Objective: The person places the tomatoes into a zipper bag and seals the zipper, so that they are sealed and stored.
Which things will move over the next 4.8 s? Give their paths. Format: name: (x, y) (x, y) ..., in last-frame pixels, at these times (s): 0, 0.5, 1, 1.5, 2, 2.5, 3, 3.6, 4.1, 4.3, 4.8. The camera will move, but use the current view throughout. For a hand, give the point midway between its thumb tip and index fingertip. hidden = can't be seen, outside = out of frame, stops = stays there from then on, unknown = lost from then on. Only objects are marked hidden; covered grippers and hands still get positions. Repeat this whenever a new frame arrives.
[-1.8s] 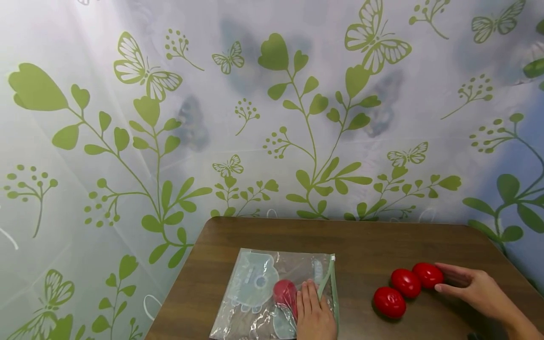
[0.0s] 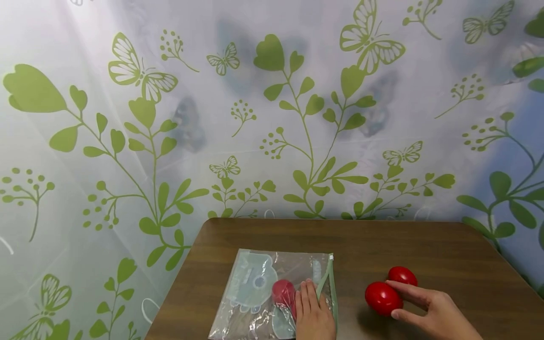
red tomato: (383, 298) (348, 306) (336, 309) (329, 309) (319, 308) (308, 308) (298, 307) stops
red tomato: (283, 292) (283, 292) (283, 292) (281, 288) (277, 287) stops
red tomato: (295, 308) (295, 308) (295, 308) (296, 305) (289, 308) (280, 311) stops
right hand: (396, 299) (358, 306) (344, 312) (335, 312) (331, 310) (325, 311) (326, 310) (359, 303) (401, 296) (417, 294) (439, 290)

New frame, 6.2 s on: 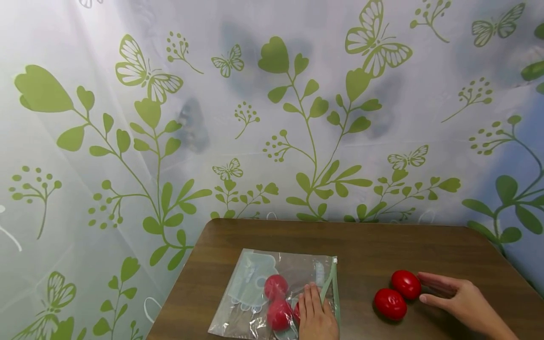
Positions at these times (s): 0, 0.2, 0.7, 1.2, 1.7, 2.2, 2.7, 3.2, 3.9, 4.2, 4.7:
red tomato: (405, 284) (405, 284) (406, 284) (409, 284) (420, 287) (411, 298) (391, 309) (365, 311) (340, 312) (337, 312) hidden
red tomato: (280, 315) (280, 315) (280, 315) (280, 315) (280, 315) (280, 315) (280, 315) (280, 315) (280, 315) (280, 315) (268, 317)
right hand: (425, 286) (423, 285) (418, 283) (422, 282) (431, 286) (422, 298) (404, 310) (376, 310) (349, 313) (344, 313) (332, 316)

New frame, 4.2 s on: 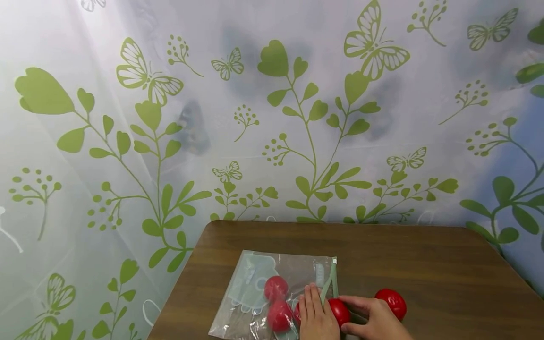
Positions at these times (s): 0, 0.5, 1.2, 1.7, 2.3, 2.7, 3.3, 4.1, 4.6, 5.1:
red tomato: (299, 312) (293, 311) (292, 310) (288, 308) stops
red tomato: (337, 313) hidden hidden hidden (303, 314) stops
red tomato: (280, 316) (268, 318) (266, 318) (264, 318) stops
right hand: (344, 314) (332, 316) (332, 315) unknown

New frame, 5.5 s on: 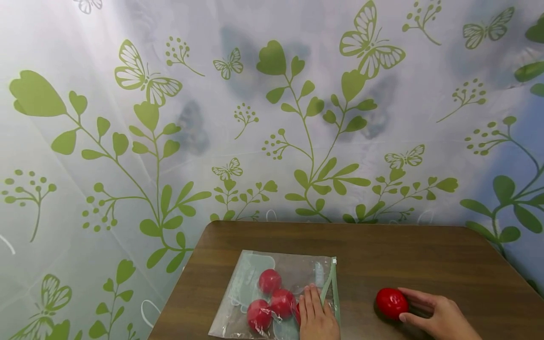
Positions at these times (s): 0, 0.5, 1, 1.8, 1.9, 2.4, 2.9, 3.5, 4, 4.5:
red tomato: (301, 312) (301, 312) (301, 312) (301, 312) (301, 312) (301, 312) (301, 312) (301, 319) (299, 323) (298, 323)
red tomato: (392, 303) (381, 303) (357, 298) (337, 297) (335, 297) (329, 297) (326, 295) (312, 294) (306, 295) (301, 293)
right hand: (405, 304) (394, 303) (368, 299) (344, 298) (342, 298) (337, 298) (335, 296) (325, 294) (322, 295) (322, 296)

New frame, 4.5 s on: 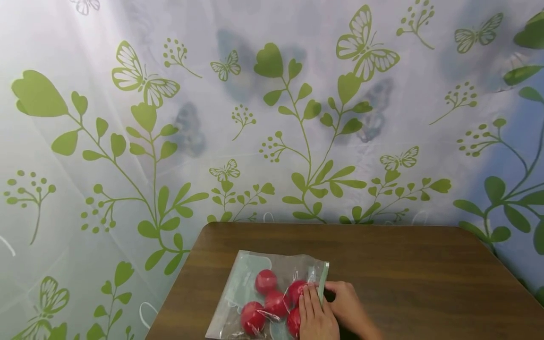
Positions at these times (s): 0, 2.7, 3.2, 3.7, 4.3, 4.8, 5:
clear zipper bag with green zip: (270, 298) (276, 301) (283, 301) (305, 299) (321, 291) (322, 285) (321, 285)
red tomato: (276, 304) (281, 309) (283, 312) (302, 313) (317, 305) (313, 299) (312, 299)
red tomato: (296, 322) (301, 324) (305, 319) (331, 315) (345, 302) (341, 304) (340, 304)
red tomato: (299, 293) (303, 292) (303, 291) (315, 288) (323, 277) stops
red tomato: (265, 281) (262, 277) (271, 285) (282, 295) (295, 295) (289, 293) (289, 294)
red tomato: (253, 318) hidden (267, 333) (292, 336) (318, 333) (326, 328) (325, 327)
left hand: (326, 298) (322, 263) (309, 258) (308, 247) (304, 236) (300, 230) (302, 227)

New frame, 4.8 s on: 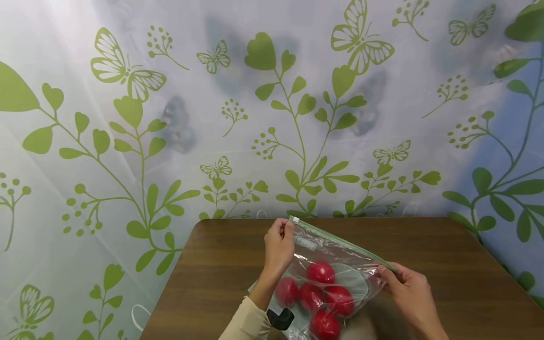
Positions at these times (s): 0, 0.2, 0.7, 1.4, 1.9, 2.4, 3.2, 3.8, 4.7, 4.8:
left hand: (296, 227) (298, 224) (301, 225) (306, 230) (308, 233) (309, 232) (309, 226) (304, 222) (306, 218) (308, 216)
right hand: (383, 266) (383, 265) (384, 252) (331, 231) (310, 231) (316, 233) (348, 250) (373, 263) (397, 274) (396, 271)

